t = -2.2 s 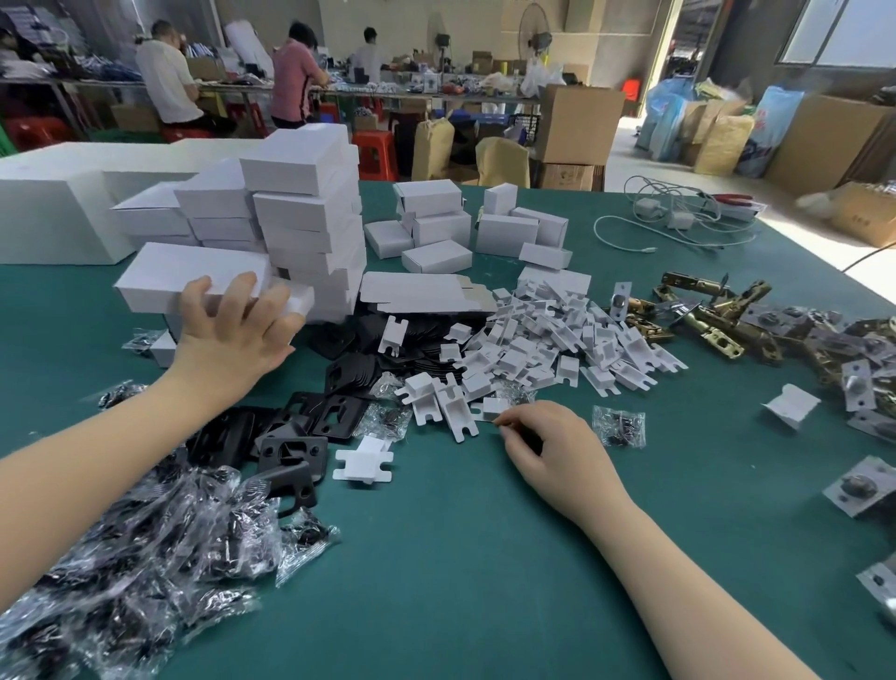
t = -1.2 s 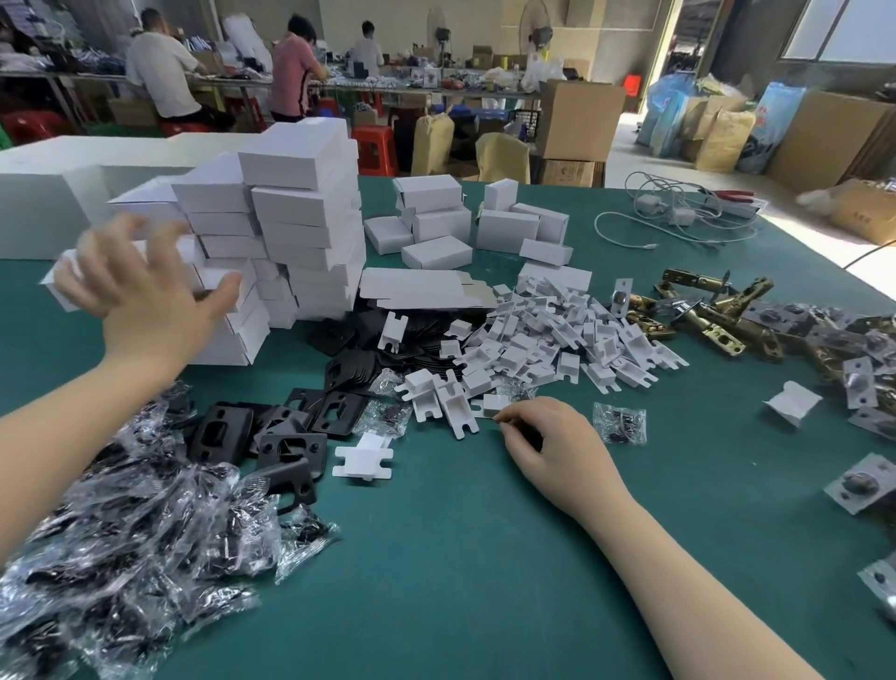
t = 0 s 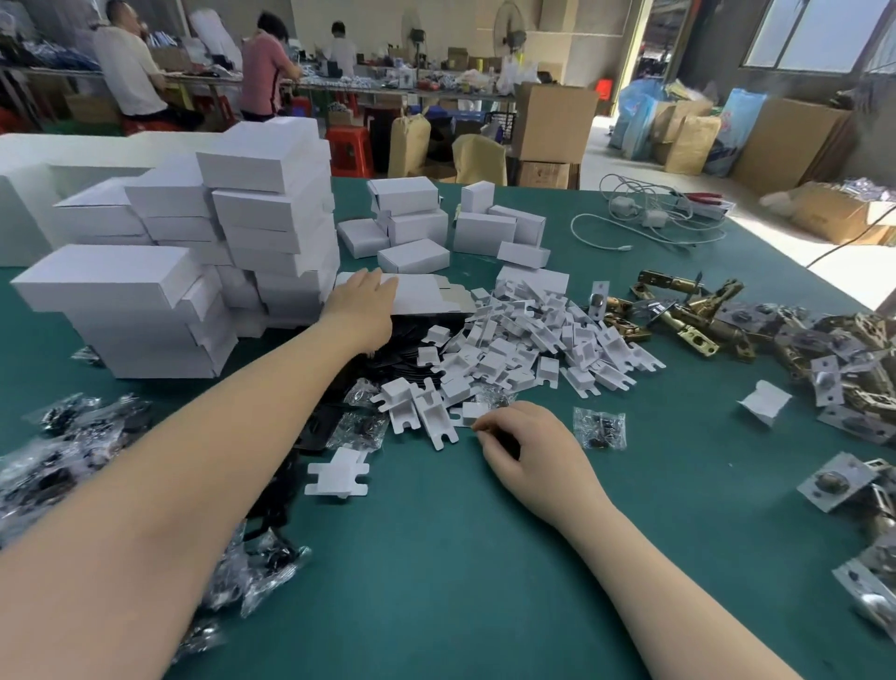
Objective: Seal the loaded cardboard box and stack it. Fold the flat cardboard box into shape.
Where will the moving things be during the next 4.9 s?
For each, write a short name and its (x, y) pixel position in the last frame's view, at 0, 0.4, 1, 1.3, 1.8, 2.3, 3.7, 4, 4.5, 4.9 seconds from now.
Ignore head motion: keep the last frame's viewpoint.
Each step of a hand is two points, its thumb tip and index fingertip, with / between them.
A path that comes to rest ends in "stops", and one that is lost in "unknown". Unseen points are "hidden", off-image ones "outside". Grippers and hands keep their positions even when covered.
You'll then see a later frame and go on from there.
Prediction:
white folding cardboard box: (400, 292) (401, 290) (453, 244) (511, 354) (497, 351) (498, 347) (495, 402) (506, 409) (490, 400) (501, 390)
left hand: (373, 314)/(388, 276) (380, 303)/(386, 318) (400, 260)/(412, 265) (489, 409)/(493, 355) (469, 396)/(467, 341) (480, 415)/(491, 350) (465, 369)/(463, 387) (478, 378)/(468, 391) (450, 369)/(447, 400) (454, 372)/(470, 371)
right hand: (482, 432)/(472, 430) (481, 433)/(470, 430) (494, 409)/(490, 383) (517, 398)/(550, 352) (498, 411)/(536, 356) (537, 403)/(539, 357) (528, 386)/(514, 408) (540, 378)/(537, 416) (535, 383)/(525, 416) (540, 378)/(528, 395)

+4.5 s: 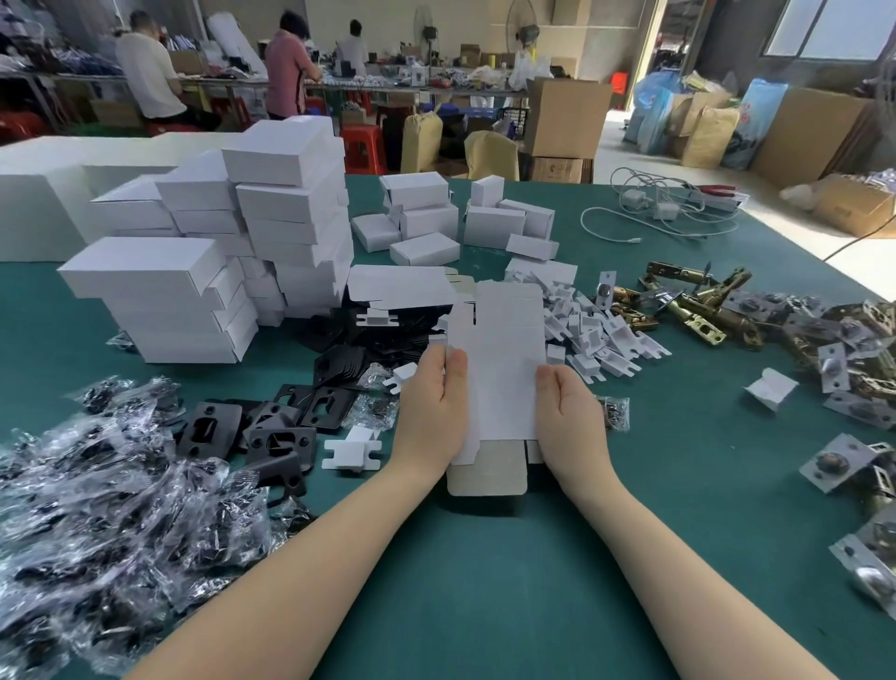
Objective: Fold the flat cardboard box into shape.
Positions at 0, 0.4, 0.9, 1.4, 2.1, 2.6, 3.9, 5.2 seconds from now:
white folding cardboard box: (497, 381) (507, 372) (526, 355) (492, 340) (501, 356) (477, 336) (491, 307) (493, 358)
left hand: (459, 352)/(456, 381) (463, 355)/(478, 355) (513, 373)/(505, 338) (472, 346)/(461, 308) (488, 361)/(489, 325) (471, 315)/(475, 297) (503, 330)/(513, 315) (504, 405)/(497, 309)
right hand: (541, 367)/(530, 399) (545, 361)/(534, 378) (551, 362)/(548, 331) (509, 367)/(515, 329) (524, 363)/(516, 340) (527, 361)/(504, 355) (536, 314)/(535, 307) (546, 319)/(545, 300)

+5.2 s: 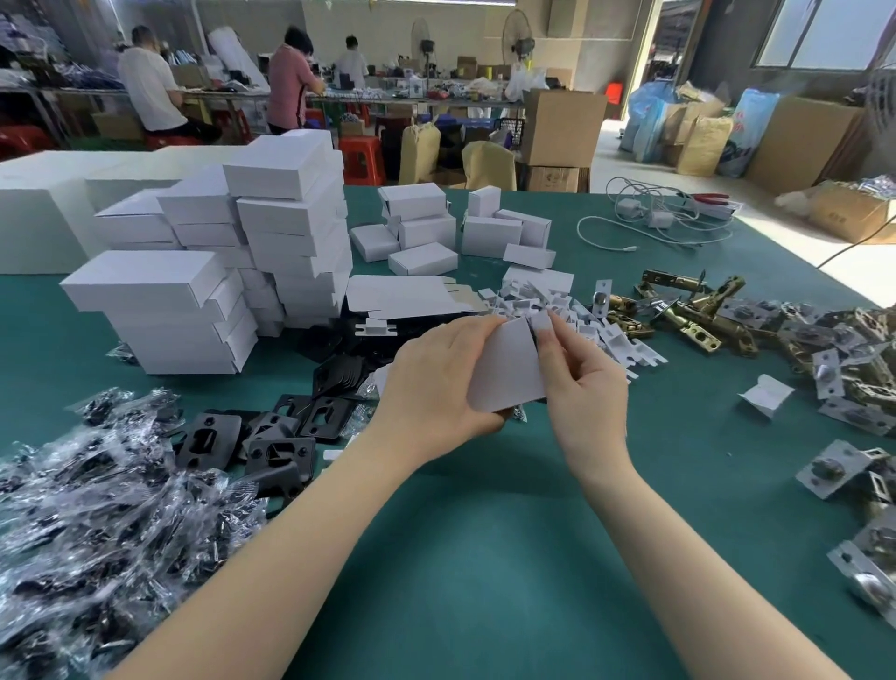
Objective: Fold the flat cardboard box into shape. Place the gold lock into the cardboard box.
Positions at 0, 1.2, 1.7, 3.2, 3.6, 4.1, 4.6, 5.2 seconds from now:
white folding cardboard box: (490, 367) (483, 359) (467, 371) (518, 391) (515, 385) stops
gold lock latch: (690, 329) (690, 329) (690, 329) (690, 329) (690, 329) (668, 320) (652, 314) (671, 287)
left hand: (501, 414)/(494, 318) (515, 407)/(498, 318) (488, 406)/(512, 319) (514, 410)/(497, 373) (518, 416)/(503, 376) stops
right hand: (542, 328)/(541, 309) (504, 351)/(516, 300) (497, 357)/(518, 309) (578, 351)/(583, 312) (676, 362)/(693, 349) (693, 362)/(715, 347) (669, 348)/(679, 365) (687, 257)/(694, 256)

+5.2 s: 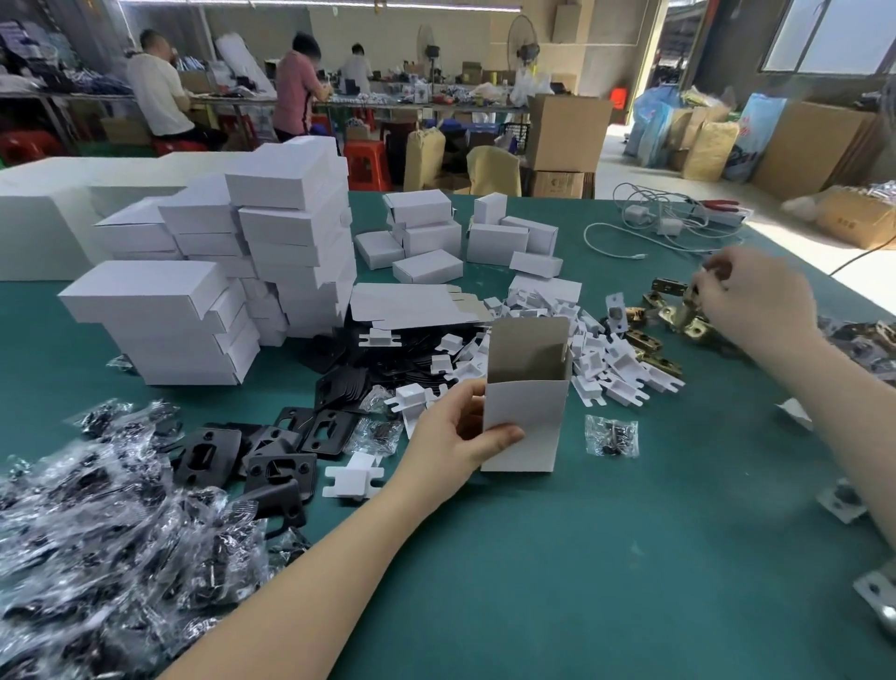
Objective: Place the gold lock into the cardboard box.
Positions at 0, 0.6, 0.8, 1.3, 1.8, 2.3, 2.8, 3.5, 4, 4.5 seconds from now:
gold lock latch: (693, 306) (551, 351) (538, 351) (535, 372) hidden hidden hidden hidden hidden hidden
small white plastic insert: hidden hidden hidden hidden hidden (580, 382) (579, 377) (537, 358) (549, 365) hidden
left hand: (524, 428)/(515, 385) (514, 425)/(513, 387) (512, 424)/(507, 388) (519, 426)/(513, 383) (511, 424)/(508, 385) (503, 414)/(499, 379) (501, 418)/(497, 381) (509, 413)/(508, 381) (504, 417)/(502, 382) (501, 405)/(502, 383)
right hand: (701, 268)/(708, 267) (554, 289)/(543, 276) (545, 292)/(536, 281) (522, 310)/(511, 302) (607, 316)/(594, 324) (586, 376)/(577, 375) (589, 391)/(589, 372) (528, 369)/(517, 346) (541, 375)/(533, 354) (531, 375)/(547, 386)

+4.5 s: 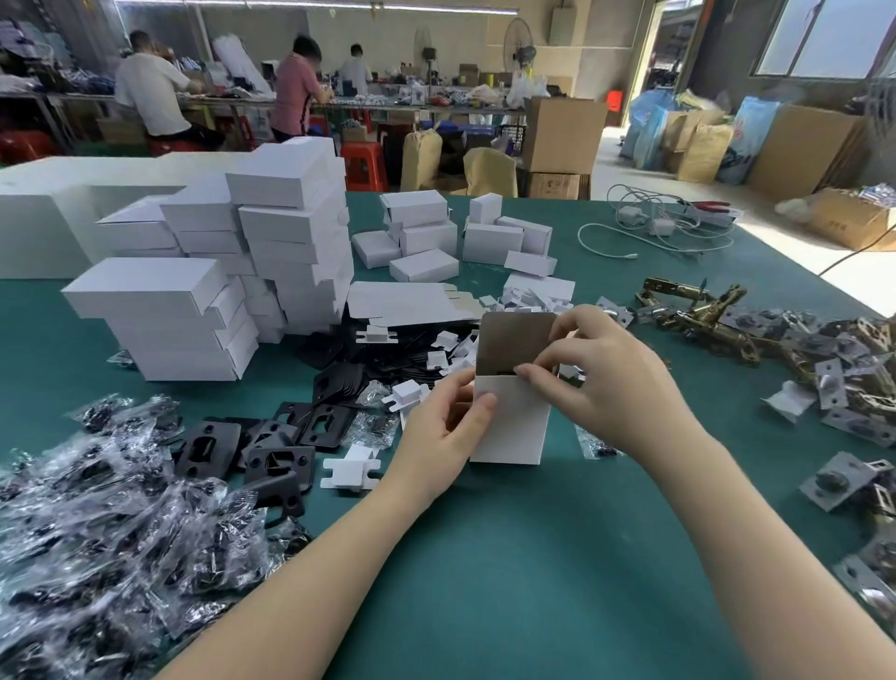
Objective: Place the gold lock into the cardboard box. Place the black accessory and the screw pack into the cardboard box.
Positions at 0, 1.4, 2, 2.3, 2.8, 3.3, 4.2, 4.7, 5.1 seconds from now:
white folding cardboard box: (512, 395) (512, 393) (512, 391) (512, 391) (502, 394) (490, 392) stops
black strike plate: hidden hidden (319, 375) (349, 320) (392, 322) (451, 307) (505, 362) hidden hidden
left hand: (494, 398)/(495, 377) (348, 439)/(326, 381) (327, 387)/(313, 354) (380, 321)/(362, 309) (390, 286)/(403, 306) (446, 300)/(461, 295) (505, 360)/(508, 349) (509, 356)/(516, 365) (487, 358)/(516, 342)
right hand: (522, 368)/(538, 379) (523, 393)/(551, 348) (522, 393)/(551, 344) (522, 393)/(551, 345) (506, 403)/(538, 348) (495, 395)/(515, 345) (498, 399)/(521, 355) (502, 398)/(517, 376) (501, 396)/(513, 370)

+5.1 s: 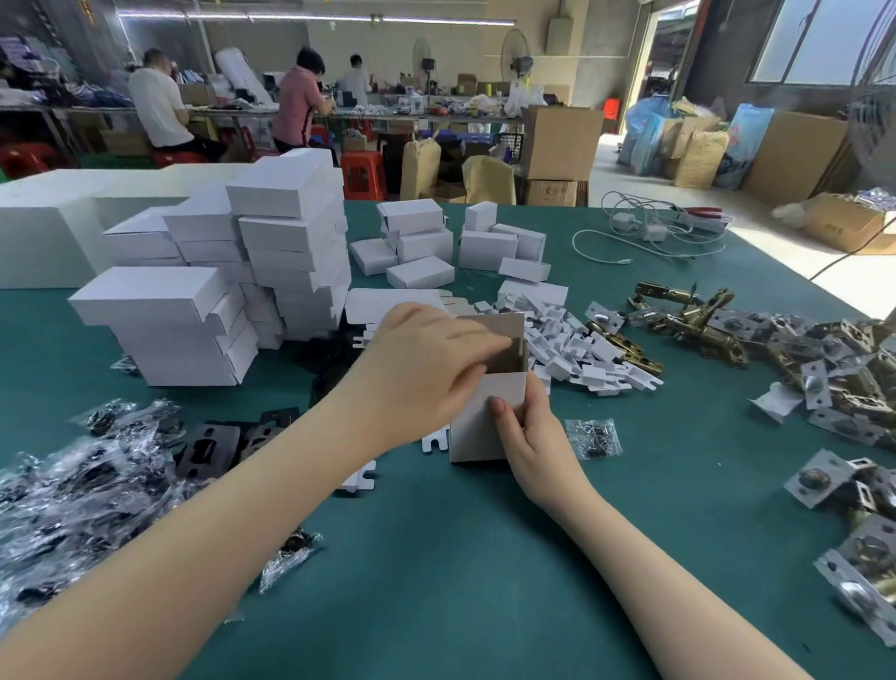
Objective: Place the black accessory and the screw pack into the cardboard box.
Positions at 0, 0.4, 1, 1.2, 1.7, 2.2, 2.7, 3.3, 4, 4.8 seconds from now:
white folding cardboard box: (487, 398) (486, 392) (487, 393) (487, 393) (487, 392) (487, 393) (483, 395) (477, 411) stops
clear bag of screws: hidden hidden hidden (248, 489) (245, 463) (472, 317) hidden hidden hidden hidden
left hand: (476, 360)/(505, 345) (273, 460)/(263, 430) (273, 498)/(273, 471) (271, 482)/(279, 465) (266, 439)/(251, 443) (468, 331)/(471, 293) (474, 363)/(471, 368) (455, 374)/(461, 359) (465, 401)/(473, 373) (458, 394)/(469, 374)
right hand: (492, 398)/(504, 372) (493, 398)/(501, 371) (494, 397)/(501, 369) (494, 397)/(501, 368) (493, 398)/(501, 369) (493, 399)/(500, 381) (517, 382)/(518, 344) (510, 378)/(500, 345) (494, 401)/(492, 378) (492, 389)/(490, 375)

